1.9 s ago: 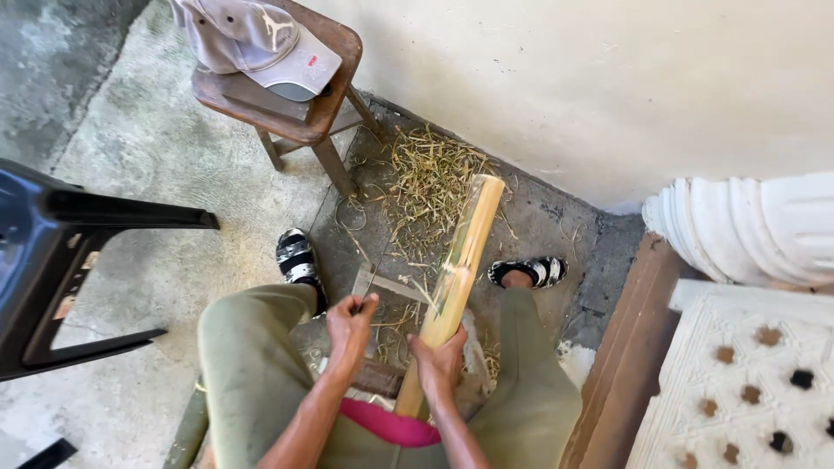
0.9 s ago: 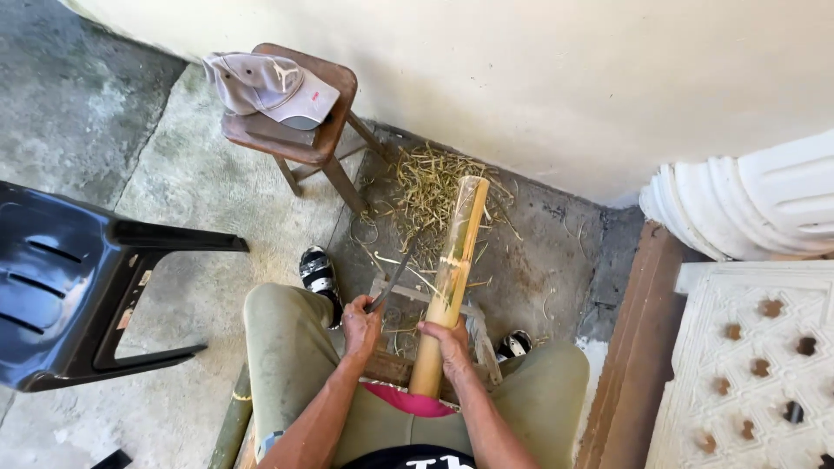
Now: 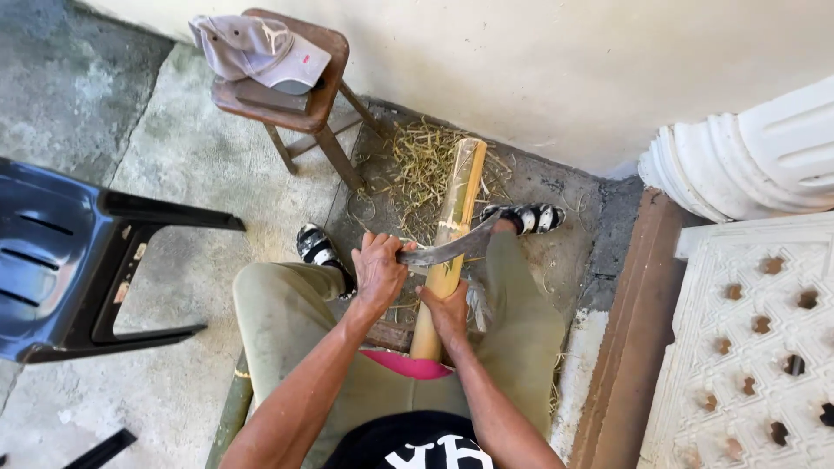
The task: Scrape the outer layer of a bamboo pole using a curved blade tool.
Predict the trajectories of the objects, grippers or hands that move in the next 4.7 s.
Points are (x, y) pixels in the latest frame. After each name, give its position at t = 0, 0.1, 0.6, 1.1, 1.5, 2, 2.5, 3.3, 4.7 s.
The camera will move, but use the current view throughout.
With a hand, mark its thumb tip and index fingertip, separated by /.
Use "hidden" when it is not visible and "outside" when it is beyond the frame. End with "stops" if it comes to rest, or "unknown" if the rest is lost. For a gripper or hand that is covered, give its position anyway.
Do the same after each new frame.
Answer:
curved blade with wooden handle: (435, 255) (433, 266) (432, 295) (433, 271) (438, 244) (436, 250) (438, 242) (433, 234) (430, 247)
left hand: (413, 245)/(401, 254) (413, 249)/(400, 257) (415, 263)/(408, 271) (413, 247)/(413, 246) (415, 220)/(416, 221) (417, 226)/(415, 228) (420, 216)/(418, 217) (410, 218)/(411, 218) (406, 228)/(409, 226)
right hand: (419, 289)/(449, 280) (442, 290)/(442, 284) (494, 273)/(477, 291) (495, 245)/(479, 260) (500, 224)/(484, 242) (501, 226)/(486, 245) (503, 222)/(486, 241) (498, 210)/(483, 229) (496, 217)/(484, 235)

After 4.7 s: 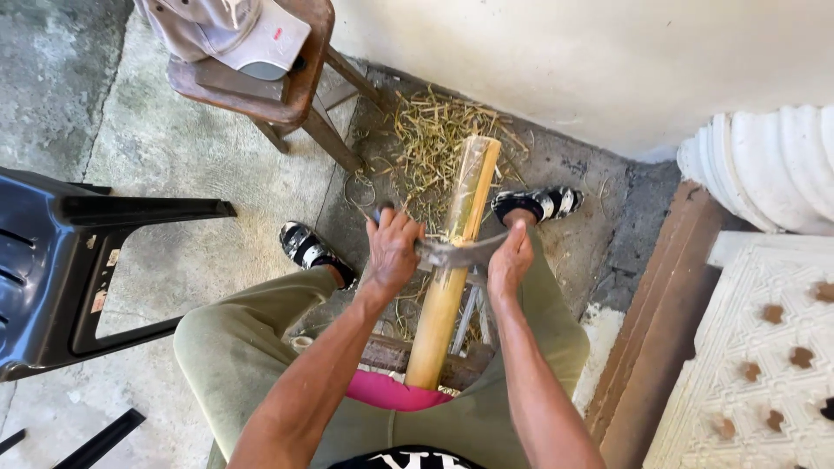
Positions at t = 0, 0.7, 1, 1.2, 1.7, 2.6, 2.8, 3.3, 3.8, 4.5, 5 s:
curved blade with wooden handle: (443, 255) (436, 243) (431, 289) (447, 223) (439, 279) (447, 240) (449, 215) (456, 183) (444, 216) (437, 226) (454, 144)
left hand: (416, 237)/(419, 236) (417, 221)/(411, 227) (408, 265)/(401, 274) (423, 199)/(418, 206) (422, 243)/(413, 251) (425, 214)/(425, 213) (427, 196)/(426, 199) (434, 154)/(431, 158) (423, 192)/(420, 195) (417, 196)/(414, 201) (435, 124)/(432, 128)
right hand: (522, 222)/(506, 239) (518, 204)/(502, 215) (505, 258)/(492, 274) (532, 187)/(512, 202) (517, 250)/(498, 263) (523, 218)/(505, 227) (526, 202)/(509, 218) (537, 160)/(519, 178) (526, 187)/(506, 191) (518, 181)/(502, 190) (536, 99)/(520, 122)

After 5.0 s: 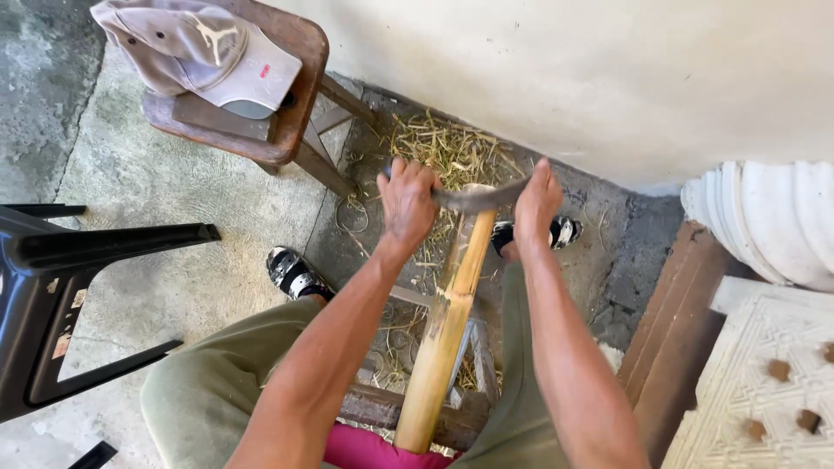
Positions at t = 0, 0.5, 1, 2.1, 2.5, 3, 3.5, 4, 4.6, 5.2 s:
curved blade with wooden handle: (457, 202) (453, 224) (436, 291) (338, 274) (368, 299) (424, 271) (431, 270) (423, 306) (402, 342) (442, 270)
left hand: (438, 182)/(434, 187) (433, 202)/(428, 209) (418, 266)/(410, 272) (354, 324)/(354, 336) (361, 346)/(366, 365) (417, 298)/(403, 319) (427, 295)/(405, 310) (416, 333)/(399, 341) (394, 376)/(383, 393) (436, 294)/(418, 310)
right hand: (546, 159)/(527, 181) (540, 180)/(523, 199) (518, 246)/(504, 248) (488, 311)/(491, 301) (535, 235)/(532, 239) (505, 249)/(505, 240) (502, 246)/(500, 247) (495, 283)/(493, 284) (470, 316)/(471, 319) (502, 251)/(500, 246)

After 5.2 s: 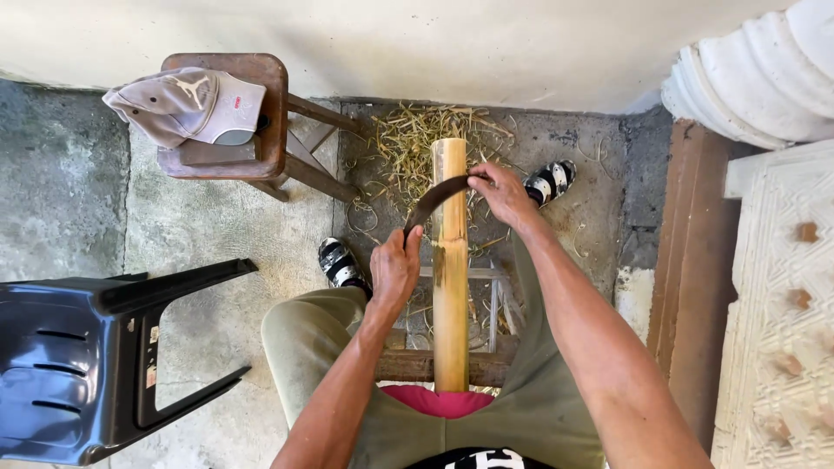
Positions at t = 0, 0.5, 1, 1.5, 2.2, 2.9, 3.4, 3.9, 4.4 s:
curved blade with wooden handle: (421, 212) (424, 236) (425, 256) (420, 267) (432, 237) (400, 291) (399, 271) (401, 267) (400, 282)
left hand: (417, 230)/(408, 251) (421, 251)/(407, 270) (422, 276)/(412, 295) (411, 299)/(404, 315) (430, 254)/(420, 273) (389, 327)/(384, 351) (399, 295)/(392, 320) (396, 288)/(383, 311) (396, 307)/(389, 330)
right hand: (471, 182)/(470, 181) (472, 207)/(477, 203) (469, 227)/(474, 222) (509, 233)/(506, 229) (477, 211)/(478, 207) (501, 252)/(497, 254) (397, 221)/(416, 247) (414, 215)/(423, 243) (405, 236)/(418, 263)

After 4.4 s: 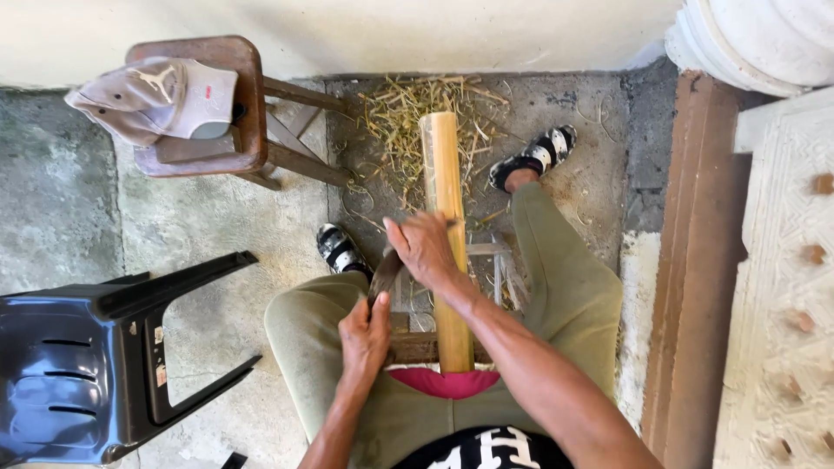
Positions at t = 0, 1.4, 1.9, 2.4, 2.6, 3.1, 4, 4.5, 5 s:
curved blade with wooden handle: (387, 270) (395, 271) (400, 313) (387, 275) (388, 263) (388, 260) (382, 240) (382, 230) (368, 224)
left hand: (385, 296)/(381, 319) (402, 288)/(401, 307) (402, 334)/(403, 356) (386, 297)/(378, 321) (391, 287)/(380, 314) (387, 281)/(382, 306) (381, 261)/(368, 286) (379, 251)/(368, 278) (360, 242)/(354, 272)
right hand: (387, 222)/(405, 248) (372, 224)/(395, 244) (382, 269)/(404, 292) (382, 224)/(398, 247) (384, 212)/(402, 238) (379, 208)/(399, 233) (386, 189)/(402, 216) (392, 180)/(411, 208) (386, 177)/(400, 214)

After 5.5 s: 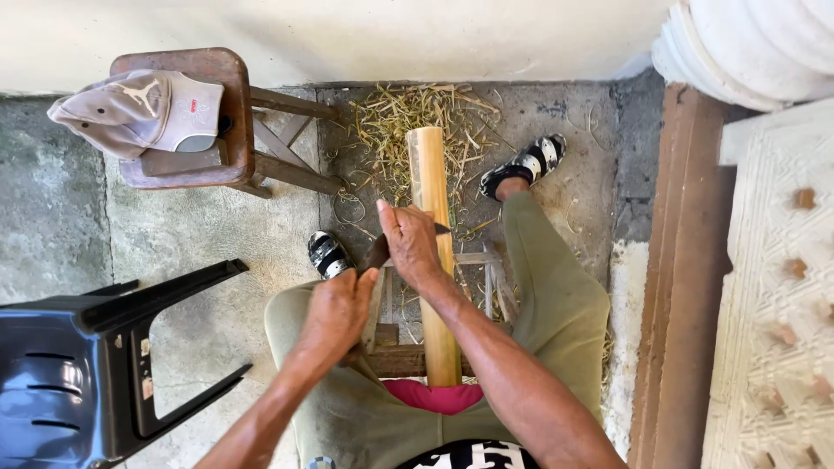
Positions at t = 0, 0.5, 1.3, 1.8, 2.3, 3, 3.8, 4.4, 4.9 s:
curved blade with wooden handle: (375, 254) (386, 252) (362, 249) (357, 243) (358, 259) (273, 286) (338, 304) (398, 285) (409, 291)
partly scraped bamboo pole: (435, 255) (435, 255) (435, 255) (435, 255) (435, 255) (437, 239) (429, 245) (440, 234) (438, 242)
left hand: (371, 278)/(367, 302) (385, 268)/(371, 292) (356, 272)/(347, 297) (354, 266)/(347, 293) (357, 281)/(352, 307) (306, 338)/(295, 333) (347, 333)/(344, 333) (376, 306)/(361, 308) (380, 314)/(378, 305)
right hand: (380, 205)/(386, 238) (392, 203)/(407, 232) (375, 204)/(390, 230) (377, 199)/(394, 231) (373, 218)/(391, 246) (405, 305)/(444, 271) (398, 308)/(431, 282) (413, 297)/(427, 272) (422, 307)/(435, 284)

